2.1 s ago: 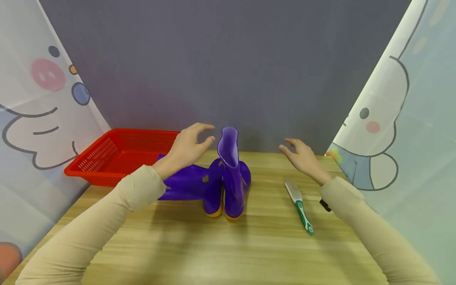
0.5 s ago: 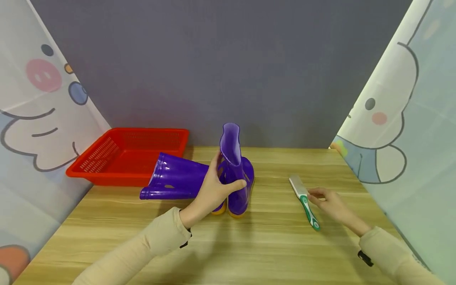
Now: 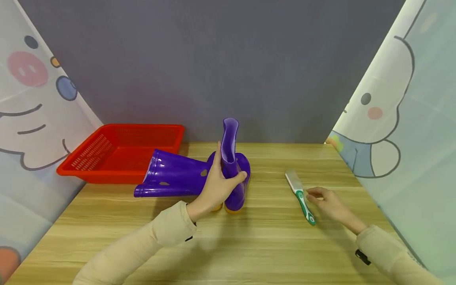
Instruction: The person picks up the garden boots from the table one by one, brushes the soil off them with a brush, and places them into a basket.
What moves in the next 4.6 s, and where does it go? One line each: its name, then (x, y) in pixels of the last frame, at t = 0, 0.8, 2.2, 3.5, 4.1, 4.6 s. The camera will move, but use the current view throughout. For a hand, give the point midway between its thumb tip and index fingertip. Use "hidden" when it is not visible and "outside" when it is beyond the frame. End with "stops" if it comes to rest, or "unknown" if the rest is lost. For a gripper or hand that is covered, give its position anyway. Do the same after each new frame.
purple rubber garden boot: (234, 169) (227, 169) (227, 168) (227, 169) (239, 165) (251, 163)
white and green brush: (300, 196) (300, 197) (306, 189) (298, 186) (303, 178) (304, 174)
left hand: (232, 157) (221, 166) (219, 167) (219, 166) (234, 158) (244, 143)
right hand: (310, 196) (303, 200) (305, 197) (300, 188) (304, 181) (305, 176)

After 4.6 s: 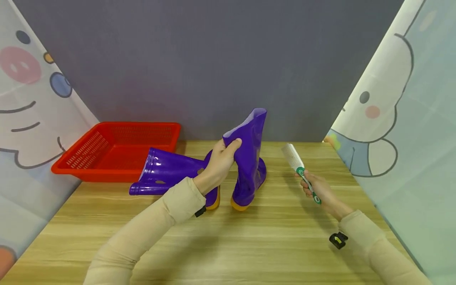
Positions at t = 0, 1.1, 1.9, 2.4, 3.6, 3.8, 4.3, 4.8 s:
purple rubber garden boot: (248, 162) (249, 168) (237, 166) (234, 165) stops
white and green brush: (301, 173) (297, 168) (285, 169) (277, 173) (260, 168) (255, 171) (257, 173) (261, 177)
left hand: (241, 142) (235, 161) (205, 162) (200, 163) (203, 164) stops
right hand: (303, 175) (300, 173) (289, 180) (283, 185) (266, 183) (263, 183) (265, 185) (269, 189)

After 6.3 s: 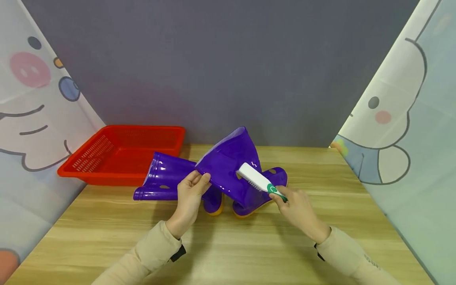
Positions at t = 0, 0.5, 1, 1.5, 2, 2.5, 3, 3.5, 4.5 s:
white and green brush: (264, 183) (266, 185) (271, 186) (270, 175) (261, 180) (263, 184) (265, 185) (267, 187) (272, 188)
right hand: (273, 196) (276, 199) (279, 200) (278, 189) (269, 193) (272, 197) (273, 198) (276, 201) (281, 204)

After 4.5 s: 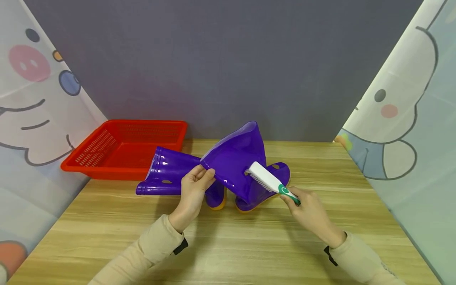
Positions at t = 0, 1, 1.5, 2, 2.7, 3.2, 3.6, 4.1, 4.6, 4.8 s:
white and green brush: (275, 184) (276, 181) (265, 176) (274, 184) (271, 176) (285, 180) (293, 181) (297, 182) stops
left hand: (212, 168) (211, 166) (211, 166) (208, 167) (210, 166) (209, 163) (212, 158) (232, 175) (223, 159) (220, 158)
right hand: (284, 200) (287, 194) (275, 188) (284, 195) (281, 188) (296, 192) (304, 194) (308, 195) stops

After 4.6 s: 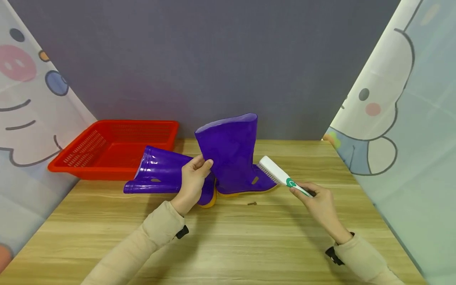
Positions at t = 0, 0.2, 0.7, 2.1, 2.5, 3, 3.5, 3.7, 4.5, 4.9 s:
white and green brush: (284, 177) (285, 178) (277, 181) (275, 184) (281, 187) (273, 181) (280, 187) (279, 183) (273, 186) (280, 193)
right hand: (295, 190) (296, 191) (287, 194) (285, 197) (291, 201) (282, 196) (291, 201) (289, 198) (283, 200) (291, 206)

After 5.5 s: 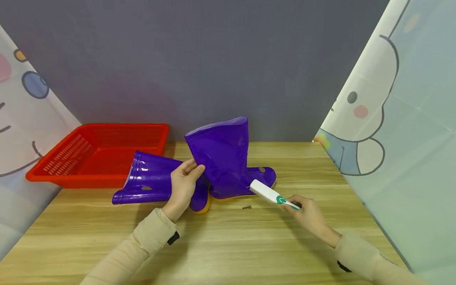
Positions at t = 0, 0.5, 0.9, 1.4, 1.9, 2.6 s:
white and green brush: (274, 196) (270, 193) (278, 195) (273, 195) (280, 195) (286, 183)
left hand: (199, 163) (200, 163) (199, 162) (199, 163) (199, 162) (198, 141)
right hand: (285, 210) (281, 206) (289, 208) (285, 208) (292, 208) (296, 195)

